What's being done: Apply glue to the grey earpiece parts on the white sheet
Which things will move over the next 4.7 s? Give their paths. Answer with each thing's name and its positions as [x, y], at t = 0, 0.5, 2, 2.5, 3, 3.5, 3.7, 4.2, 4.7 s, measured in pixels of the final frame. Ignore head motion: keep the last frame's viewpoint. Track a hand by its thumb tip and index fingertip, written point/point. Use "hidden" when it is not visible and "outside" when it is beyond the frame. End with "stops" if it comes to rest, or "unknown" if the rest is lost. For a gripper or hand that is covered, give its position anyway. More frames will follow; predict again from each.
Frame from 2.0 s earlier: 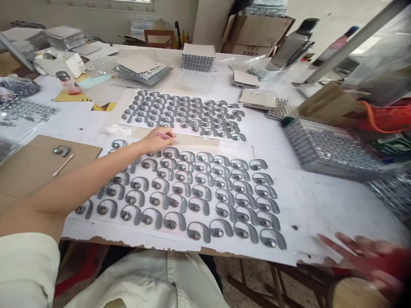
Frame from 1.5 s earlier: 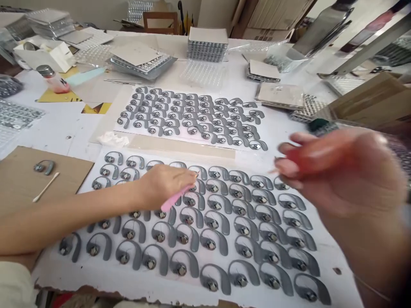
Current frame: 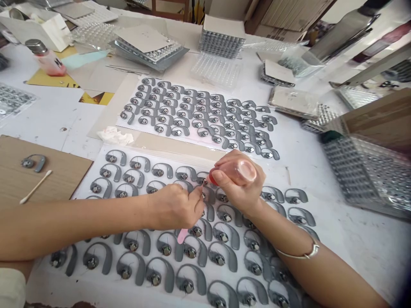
red glue squeeze bottle: [231, 174] [230, 174] [233, 180] [280, 148] [254, 201] [246, 201] [245, 201] [243, 202] [241, 209]
pink tweezers: [187, 222] [187, 222] [188, 217] [186, 208] stops
left hand: [194, 201]/[197, 199] [193, 200]/[196, 198] [189, 198]/[193, 199] [186, 196]/[189, 197] [188, 197]/[192, 196] [186, 198]/[193, 196] [185, 198]/[194, 196] [185, 198]/[193, 196] [183, 197]/[190, 196]
right hand: [212, 169]/[220, 177] [210, 170]/[218, 175] [210, 174]/[219, 179] [264, 140]/[262, 138] [237, 196]/[244, 185] [231, 196]/[237, 186] [229, 196]/[235, 187] [226, 196]/[233, 187] [222, 202]/[230, 193]

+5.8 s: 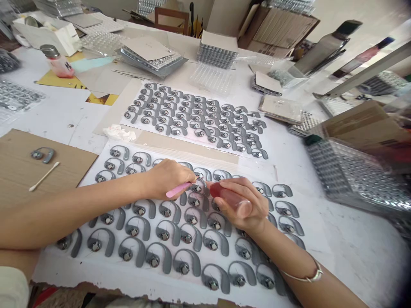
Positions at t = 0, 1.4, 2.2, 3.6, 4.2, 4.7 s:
red glue squeeze bottle: [229, 198] [227, 198] [276, 158] [236, 188] [224, 187] [222, 188]
pink tweezers: [182, 187] [180, 179] [179, 178] [177, 216] [177, 228] [177, 227]
left hand: [187, 184]/[190, 185] [188, 181]/[194, 182] [190, 182]/[194, 182] [185, 203]/[188, 204] stops
right hand: [216, 195]/[221, 186] [213, 196]/[218, 185] [291, 141]/[275, 155] [227, 185]/[227, 180] [212, 185]/[217, 180] [210, 187]/[213, 186]

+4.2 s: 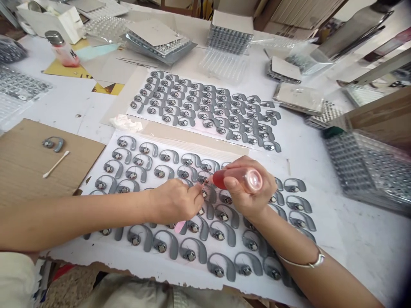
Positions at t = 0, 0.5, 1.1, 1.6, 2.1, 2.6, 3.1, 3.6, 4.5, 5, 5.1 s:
red glue squeeze bottle: [236, 178] [234, 179] [234, 180] [235, 180] [238, 182] [243, 183] [239, 183] [240, 183] [239, 187] stops
pink tweezers: [185, 217] [184, 217] [185, 217] [184, 216] [184, 215] [183, 214] [183, 214] [183, 214] [184, 199] [185, 192] [185, 191]
left hand: [197, 196]/[195, 195] [194, 194]/[196, 196] [194, 195]/[195, 196] [194, 194]/[195, 196] [196, 196]/[196, 196] [196, 196]/[196, 195] [195, 194]/[195, 195] [196, 194]/[195, 195] [190, 190]/[193, 191] stops
right hand: [223, 175]/[228, 171] [221, 177]/[224, 177] [222, 177]/[223, 176] [221, 177]/[223, 177] [224, 181]/[229, 175] [231, 180]/[231, 179] [226, 181]/[226, 180] [225, 181]/[229, 180] [223, 182]/[227, 182] stops

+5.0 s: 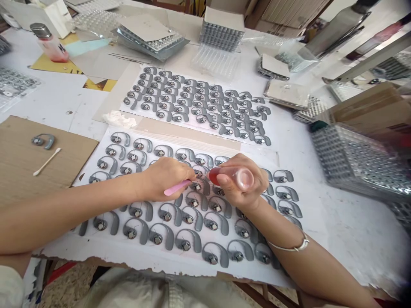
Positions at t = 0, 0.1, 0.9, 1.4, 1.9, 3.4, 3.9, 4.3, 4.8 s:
red glue squeeze bottle: [230, 177] [230, 177] [228, 180] [228, 183] [227, 181] [376, 140] [325, 142] [269, 175] [242, 191]
pink tweezers: [180, 186] [179, 184] [177, 171] [178, 169] [177, 169] [174, 180] [186, 172] [203, 157] [207, 165]
left hand: [186, 182]/[191, 183] [186, 182]/[192, 183] [187, 176]/[193, 176] [188, 174]/[192, 176] [187, 175]/[192, 176] [189, 181]/[194, 180] [203, 169]/[205, 166] [205, 158]/[196, 166] [198, 169]/[201, 171]
right hand: [217, 173]/[220, 174] [217, 174]/[220, 175] [215, 178]/[218, 176] [217, 183]/[219, 177] [216, 182]/[220, 173] outside/[373, 130] [348, 129]/[311, 146] [278, 157]/[261, 173] [239, 174]/[234, 185]

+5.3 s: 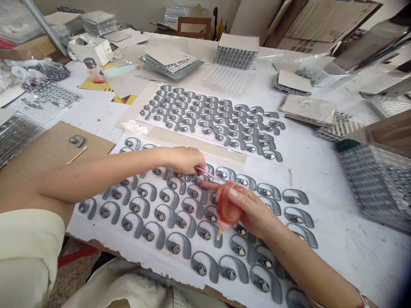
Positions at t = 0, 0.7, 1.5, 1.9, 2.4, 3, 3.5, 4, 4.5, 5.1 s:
red glue squeeze bottle: [229, 205] [228, 206] [294, 151] [283, 163] [270, 167] [258, 170] [255, 171] stops
pink tweezers: [207, 173] [195, 173] [210, 172] [208, 188] [208, 197] [206, 206] stops
left hand: [195, 174]/[196, 178] [189, 175]/[192, 179] [227, 174]/[232, 175] [219, 182]/[226, 182] [223, 182]/[220, 185] [221, 188]/[217, 190] stops
right hand: [225, 188]/[221, 203] [228, 189]/[225, 207] [310, 135]/[295, 153] [283, 152]/[274, 160] [262, 162]/[257, 166] [245, 166]/[245, 168] [242, 167]/[242, 171] stops

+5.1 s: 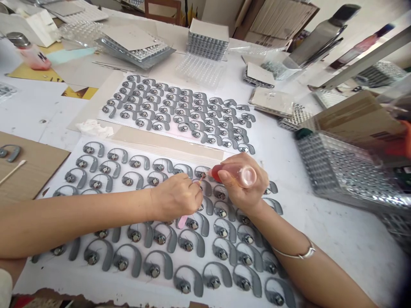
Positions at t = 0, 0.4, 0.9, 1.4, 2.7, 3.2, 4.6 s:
red glue squeeze bottle: [232, 175] [235, 176] [237, 176] [234, 176] [235, 181] stops
pink tweezers: [186, 214] [186, 214] [186, 214] [186, 214] [188, 185] [187, 180] [186, 177]
left hand: [197, 190]/[194, 195] [196, 190]/[194, 194] [196, 190]/[195, 194] [196, 190]/[192, 195] [190, 181]/[198, 187] stops
right hand: [218, 170]/[221, 173] [221, 171]/[224, 174] [224, 171]/[226, 174] [220, 171]/[223, 174] [221, 175]/[222, 178] [221, 176]/[222, 179] [222, 178]/[221, 179]

